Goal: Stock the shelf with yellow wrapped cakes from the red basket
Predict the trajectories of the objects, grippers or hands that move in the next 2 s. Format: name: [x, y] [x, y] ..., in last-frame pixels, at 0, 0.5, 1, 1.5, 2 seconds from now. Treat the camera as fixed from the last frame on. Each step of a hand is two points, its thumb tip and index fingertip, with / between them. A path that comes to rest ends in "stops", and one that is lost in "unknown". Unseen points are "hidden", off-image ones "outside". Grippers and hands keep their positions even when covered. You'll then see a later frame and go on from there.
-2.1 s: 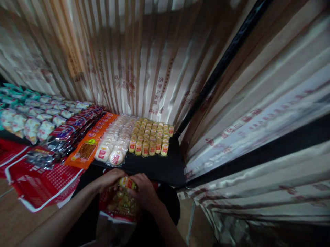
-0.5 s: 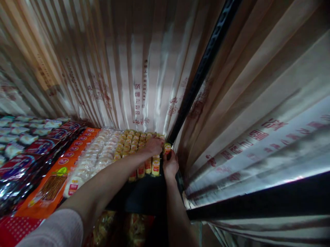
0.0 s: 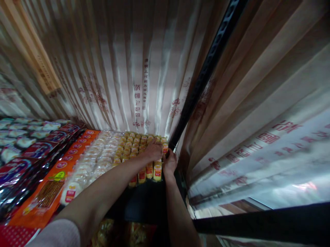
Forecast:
left hand: [166, 150]/[166, 152] [161, 154]/[165, 155] [164, 183]/[174, 183] [145, 242]/[154, 245] outside
right hand: [165, 154]/[168, 149] [165, 153]/[169, 150] [167, 154]/[167, 151] [166, 174]/[165, 168] [165, 189]/[170, 182]

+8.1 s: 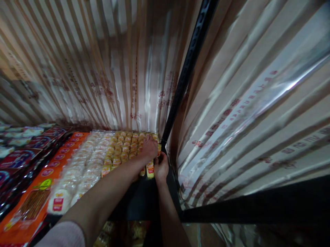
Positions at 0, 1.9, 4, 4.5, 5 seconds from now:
right hand: [157, 158]/[160, 152] [155, 167]/[159, 158] unknown

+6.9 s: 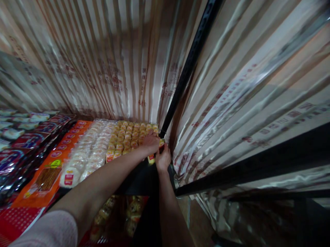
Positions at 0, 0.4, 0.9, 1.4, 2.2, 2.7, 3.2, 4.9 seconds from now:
yellow wrapped cake with red label: [151, 158] [151, 158] [151, 158] [151, 158] [150, 157] [155, 155] [159, 148] [157, 150]
left hand: [157, 142]/[157, 144] [156, 142]/[157, 141] [155, 143]/[156, 144] [155, 144]/[156, 146] [147, 172]/[153, 170] [143, 173]/[150, 172] [147, 172]/[153, 171] [108, 227]/[118, 222]
right hand: [159, 149]/[164, 143] [157, 147]/[160, 144] [158, 148]/[159, 145] [158, 148]/[159, 145] [153, 164]/[153, 155] [153, 161]/[159, 155] [158, 152]/[163, 147] [112, 214]/[107, 213]

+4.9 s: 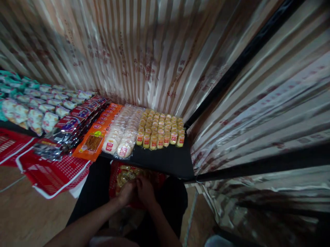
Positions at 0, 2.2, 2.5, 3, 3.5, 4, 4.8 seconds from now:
yellow wrapped cake with red label: hidden hidden [130, 176] [136, 183] [156, 170] [169, 160] [175, 146]
right hand: [140, 181]/[135, 180] [128, 167]/[130, 165] [133, 175]/[130, 176] [145, 185]/[140, 183] [165, 169]/[163, 163] [174, 165]/[172, 161] [180, 149]/[178, 145]

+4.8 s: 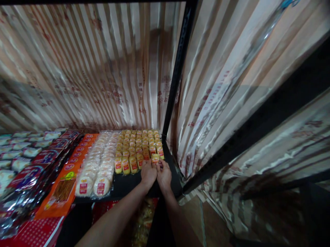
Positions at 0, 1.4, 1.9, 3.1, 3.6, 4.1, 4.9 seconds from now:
yellow wrapped cake with red label: hidden hidden hidden hidden hidden [117, 219] [131, 209]
left hand: [153, 164]/[154, 162] [150, 171]/[152, 164] [146, 187]/[151, 184] unknown
right hand: [159, 164]/[158, 159] [158, 166]/[156, 161] [152, 183]/[148, 177] [119, 218]/[115, 217] [117, 218]/[112, 222] [120, 220]/[115, 219] [133, 213]/[129, 207]

